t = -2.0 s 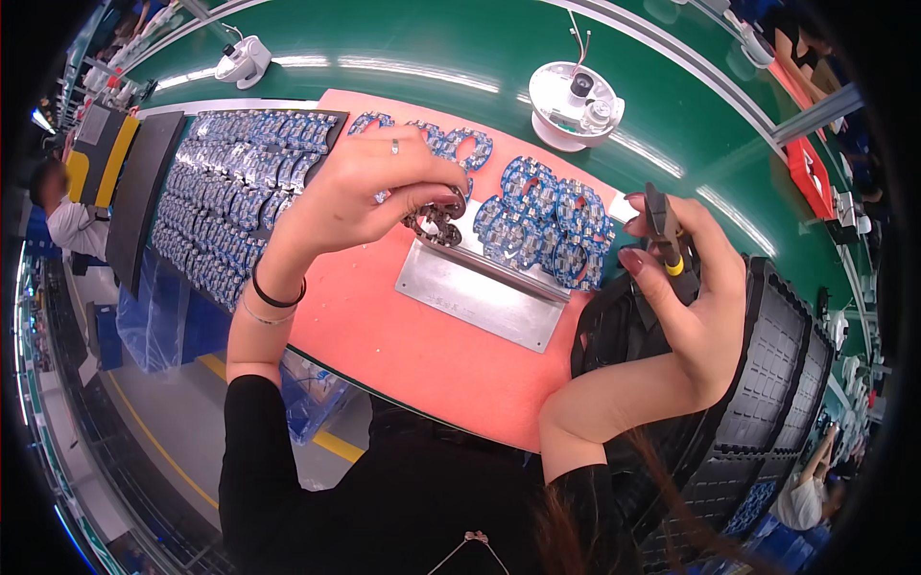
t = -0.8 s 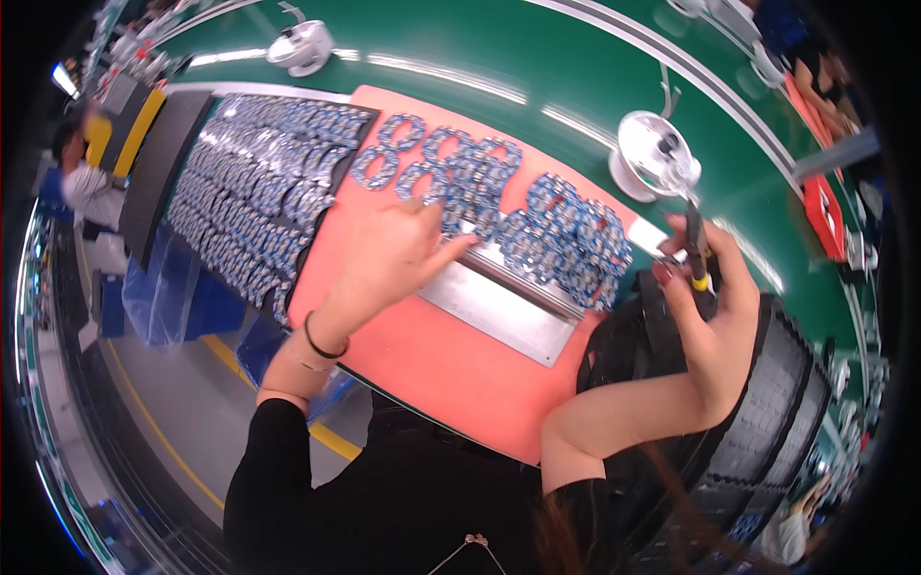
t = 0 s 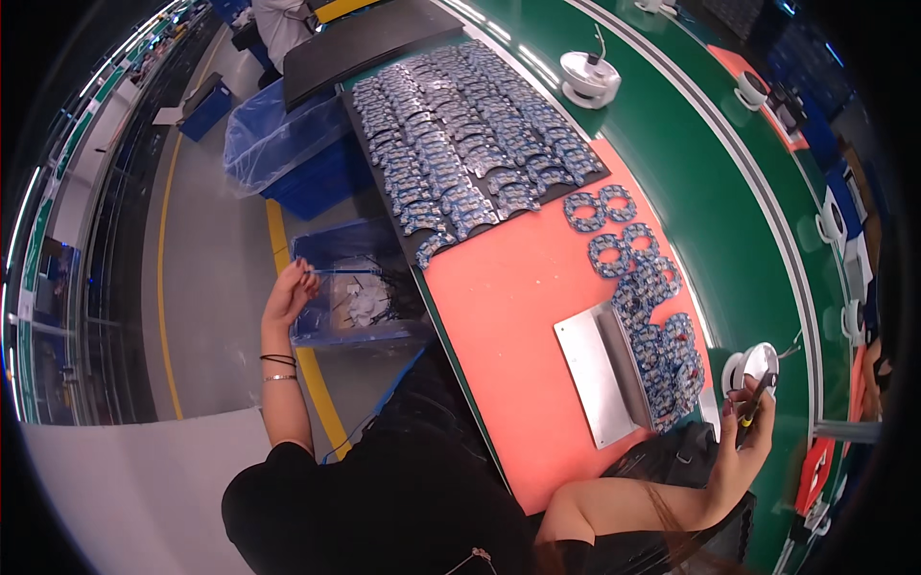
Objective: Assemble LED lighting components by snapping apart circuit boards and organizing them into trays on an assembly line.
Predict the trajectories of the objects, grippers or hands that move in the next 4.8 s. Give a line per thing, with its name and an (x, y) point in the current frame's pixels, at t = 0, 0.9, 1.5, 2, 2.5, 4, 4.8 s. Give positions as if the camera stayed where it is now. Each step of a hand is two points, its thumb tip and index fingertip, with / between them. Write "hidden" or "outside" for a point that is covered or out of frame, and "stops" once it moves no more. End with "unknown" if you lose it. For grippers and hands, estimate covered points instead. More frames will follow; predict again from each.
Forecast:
cutting pliers with black and yellow handles: (750, 407) (704, 381) (661, 359) (762, 460) (793, 452) (817, 433) (731, 199)
large black foam sheet: (367, 43) (360, 47) (361, 46) (390, 23) (363, 38) stops
left hand: (300, 259)/(301, 276) (288, 98)/(282, 104) (295, 89)/(291, 96) (344, 36)/(341, 38) (736, 443)/(756, 433) (795, 387)/(796, 390) (688, 179)/(675, 175)
right hand: (733, 407)/(749, 382) (690, 390)/(704, 359) (644, 361)/(668, 333) (751, 462)/(764, 459) (795, 467)/(801, 456) (819, 450)/(826, 442) (737, 208)/(740, 199)

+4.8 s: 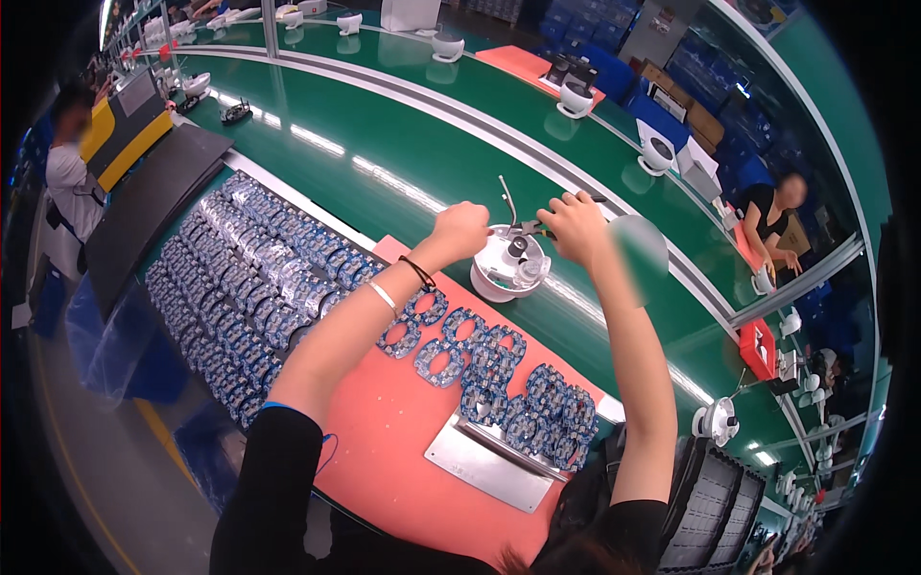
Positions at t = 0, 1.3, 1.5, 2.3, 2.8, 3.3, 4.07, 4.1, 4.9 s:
cutting pliers with black and yellow handles: (541, 227) (586, 241) (506, 300) (492, 333) (463, 328) (477, 374) (474, 386) (477, 384) (246, 381)
left hand: (490, 230)/(476, 232) (202, 368)/(199, 377) (188, 457)/(194, 459) (138, 284)/(122, 259) (126, 285)/(125, 274) (143, 267)/(137, 249) (126, 271)/(126, 257) (121, 269)/(122, 255) unknown
right hand: (550, 232)/(551, 222) (602, 242)/(589, 222) (538, 303)/(511, 282) (506, 338)/(479, 304) (483, 337)/(450, 303) (492, 389)/(471, 349) (487, 400)/(466, 357) (490, 399)/(469, 356) (252, 392)/(227, 352)

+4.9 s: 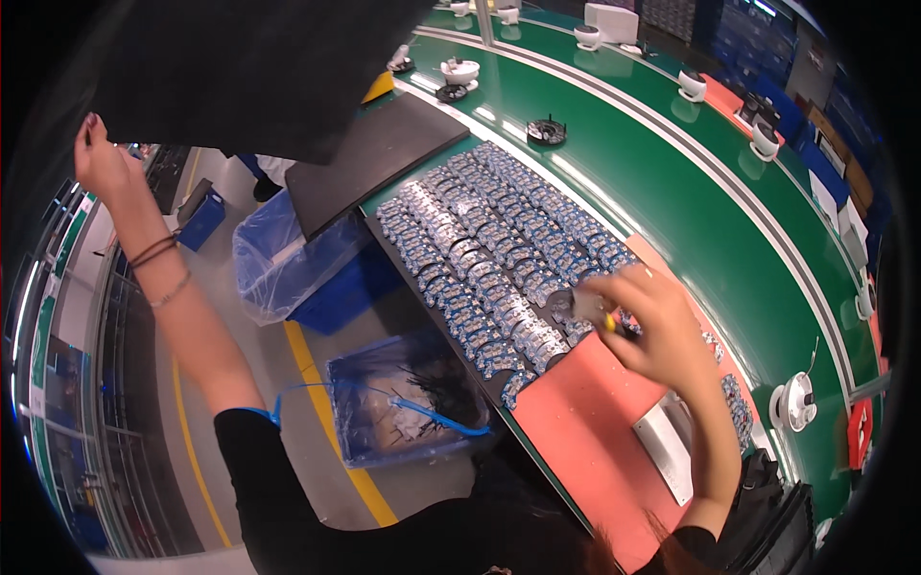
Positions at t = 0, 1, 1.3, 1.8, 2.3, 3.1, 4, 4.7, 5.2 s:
cutting pliers with black and yellow handles: (602, 315) (816, 337) (864, 341) (573, 326) (720, 179) (673, 215) (642, 248) (638, 241) (637, 241)
large black foam sheet: (245, 65) (634, 151) (690, 145) (477, 147) (510, 186) (503, 245) (500, 262) (501, 264) (508, 262)
left hand: (93, 115)/(92, 110) (377, 209)/(382, 193) (458, 186)/(458, 178) (468, 198)/(475, 179) (397, 199)/(408, 190) (413, 220)/(416, 219) (419, 261)/(411, 289) (409, 262)/(408, 286) (409, 266)/(416, 286)
right hand: (598, 325)/(594, 288) (780, 278)/(760, 236) (834, 304)/(850, 279) (626, 283)/(618, 282) (704, 172)/(708, 163) (657, 222)/(660, 221) (636, 263)/(646, 255) (629, 252)/(637, 242) (630, 252)/(638, 240)

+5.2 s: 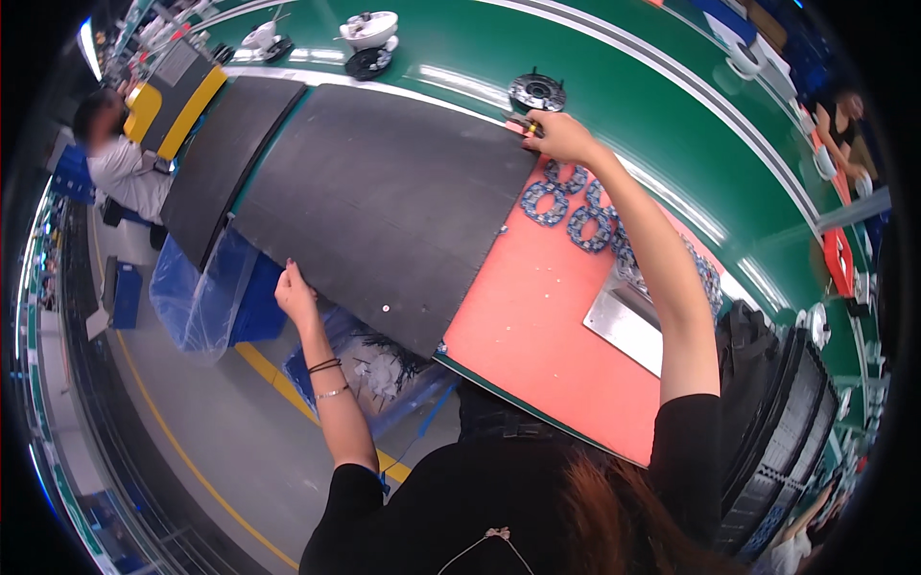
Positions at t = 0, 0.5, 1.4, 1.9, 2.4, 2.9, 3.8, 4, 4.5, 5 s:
cutting pliers with black and yellow handles: (530, 126) (741, 193) (807, 281) (811, 291) (814, 296) (811, 302) (804, 281) (803, 275) (805, 288) (793, 289)
large black foam sheet: (381, 208) (408, 201) stops
blue figure-eight circuit board: hidden (642, 241) (632, 224) (477, 175) (451, 189) stops
blue figure-eight circuit board: hidden hidden (679, 279) (679, 279) (679, 279) (672, 273) (377, 206) (376, 201) (378, 190) (378, 190)
blue figure-eight circuit board: hidden hidden hidden hidden hidden (663, 271) (371, 203) (369, 202) (310, 198) (328, 183)
left hand: (288, 258)/(305, 274) (285, 277)/(299, 274) (641, 254)/(648, 201) (477, 190)/(468, 153) (680, 285)/(679, 247) (675, 276)/(669, 229) (388, 203)/(370, 161) (383, 206)/(368, 164) (321, 191)/(313, 157) (713, 303)/(713, 274)
right hand: (525, 141)/(530, 125) (738, 197)/(742, 176) (795, 264)/(801, 252) (799, 274)/(803, 266) (802, 277)/(808, 268) (801, 284)/(807, 275) (791, 269)/(797, 252) (790, 262)/(795, 247) (793, 272)/(800, 257) (783, 276)/(786, 271)

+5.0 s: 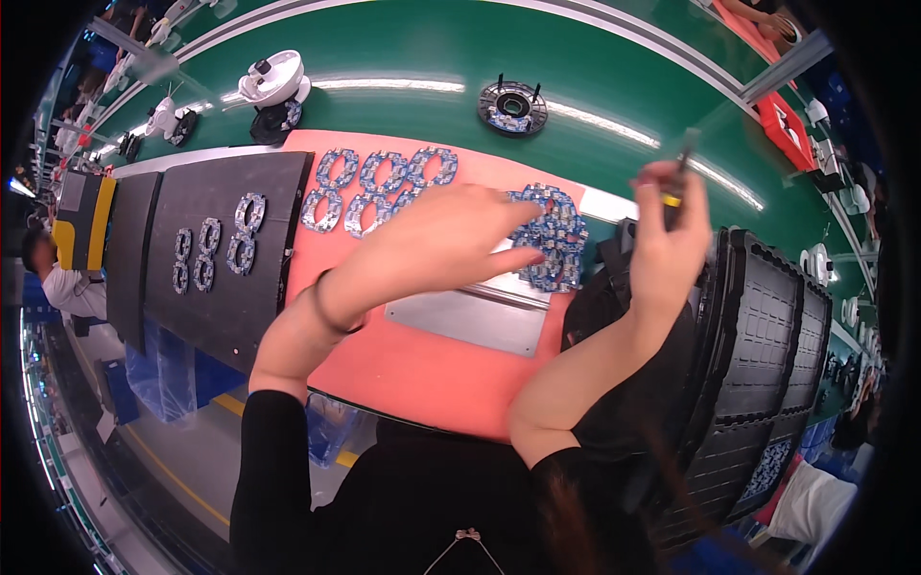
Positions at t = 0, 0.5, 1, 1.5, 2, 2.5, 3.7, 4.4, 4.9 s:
cutting pliers with black and yellow handles: (673, 190) (584, 182) (546, 134) (316, 249) (417, 176) (461, 161) (622, 158) (677, 163) (422, 108)
blue figure-eight circuit board: (544, 237) (560, 235) (471, 189) (278, 326) (245, 326) stops
blue figure-eight circuit board: (550, 237) (562, 238) (480, 193) (265, 330) (206, 311) (202, 316) (192, 325) stops
left hand: (528, 252)/(528, 212) (561, 225)/(562, 176) (434, 154)/(454, 126) (241, 321)/(247, 294) (208, 315)/(212, 315) (186, 310)/(176, 310) (365, 57)/(361, 51) (425, 61)/(398, 47) (409, 70)/(492, 67)
right hand: (646, 175)/(651, 166) (569, 194)/(585, 183) (527, 160)/(566, 125) (311, 264)/(310, 231) (395, 188)/(409, 162) (433, 166)/(442, 148) (606, 159)/(622, 151) (665, 155)/(663, 146) (420, 134)/(451, 101)

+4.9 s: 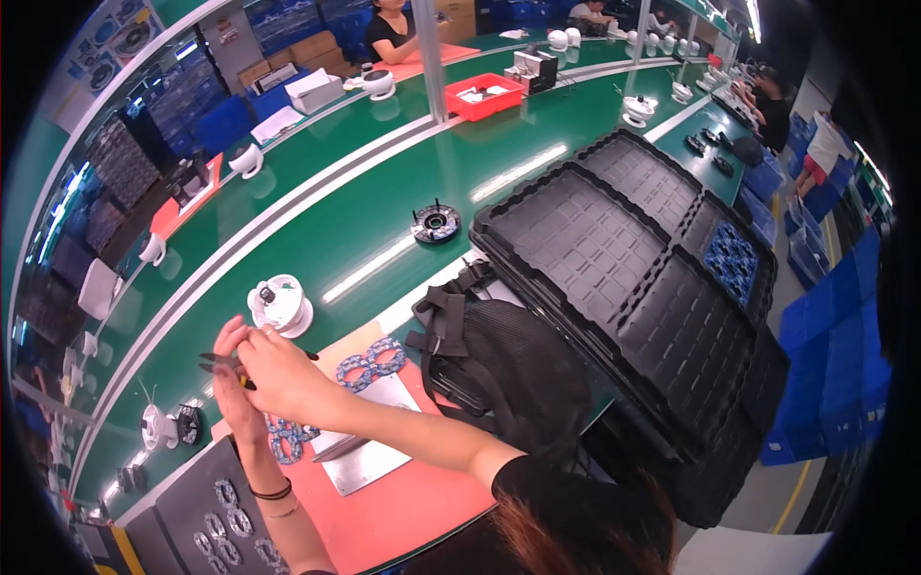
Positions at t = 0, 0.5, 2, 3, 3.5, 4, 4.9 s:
cutting pliers with black and yellow handles: (237, 371) (224, 328) (364, 245) (376, 251) (345, 212) (175, 391) (329, 242)
left hand: (211, 364)/(242, 329) (218, 321)/(180, 287) (349, 279)/(348, 281) (348, 237)/(348, 240) (288, 332)/(292, 326) outside outside
right hand: (246, 384)/(246, 357) (243, 369)/(224, 294) (384, 238)/(366, 226) (395, 246)/(391, 239) (365, 226)/(362, 219) (213, 401)/(200, 363) (317, 260)/(310, 235)

